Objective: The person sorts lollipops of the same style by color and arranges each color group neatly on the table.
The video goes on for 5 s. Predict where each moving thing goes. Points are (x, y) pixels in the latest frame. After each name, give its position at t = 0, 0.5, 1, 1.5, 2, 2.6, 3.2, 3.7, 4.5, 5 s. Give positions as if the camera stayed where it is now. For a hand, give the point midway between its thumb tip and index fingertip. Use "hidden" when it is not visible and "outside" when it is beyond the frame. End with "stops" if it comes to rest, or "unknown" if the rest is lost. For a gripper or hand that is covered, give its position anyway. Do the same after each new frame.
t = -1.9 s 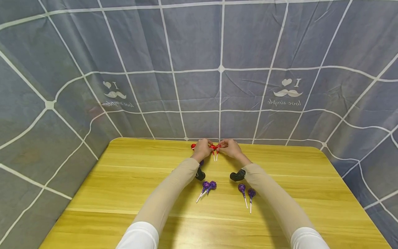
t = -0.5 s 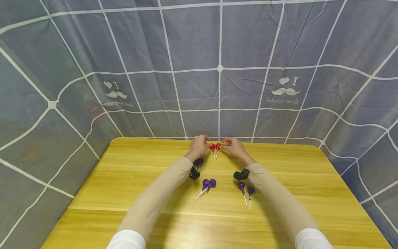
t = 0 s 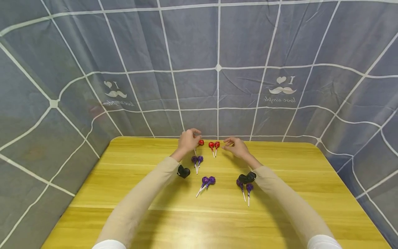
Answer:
purple lollipop: (204, 183) (204, 183) (204, 183) (204, 183) (205, 182) (206, 182) (207, 182) (208, 173) (213, 160) (214, 161)
purple lollipop: (210, 182) (210, 182) (210, 182) (210, 182) (211, 181) (212, 181) (214, 182) (222, 169) (221, 161) (221, 161)
left hand: (199, 135) (195, 146) (201, 163) (202, 176) (203, 181) (204, 180) (205, 182) (205, 172) (211, 158) (212, 159)
right hand: (221, 145) (219, 153) (216, 161) (213, 171) (210, 179) (209, 181) (212, 182) (220, 168) (220, 159) (219, 159)

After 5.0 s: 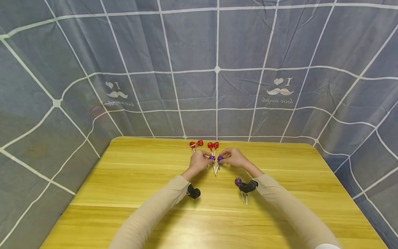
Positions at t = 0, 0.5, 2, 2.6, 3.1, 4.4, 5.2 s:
left hand: (211, 159) (212, 161) (210, 160) (209, 160) (217, 165) (236, 180) (238, 183)
right hand: (218, 159) (217, 161) (218, 161) (219, 160) (229, 163) (246, 185) (246, 188)

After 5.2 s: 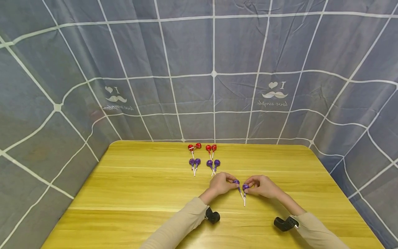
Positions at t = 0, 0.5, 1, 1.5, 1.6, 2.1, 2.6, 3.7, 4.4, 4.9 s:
purple lollipop: (238, 184) (237, 184) (234, 184) (228, 175) (228, 173) (228, 167) (231, 165) stops
purple lollipop: (245, 189) (246, 188) (244, 187) (242, 182) (241, 180) (240, 170) (237, 164) stops
left hand: (236, 184) (235, 184) (232, 181) (227, 173) (227, 171) (227, 164) (230, 162) stops
right hand: (243, 189) (244, 188) (243, 185) (240, 180) (239, 178) (238, 168) (236, 162) stops

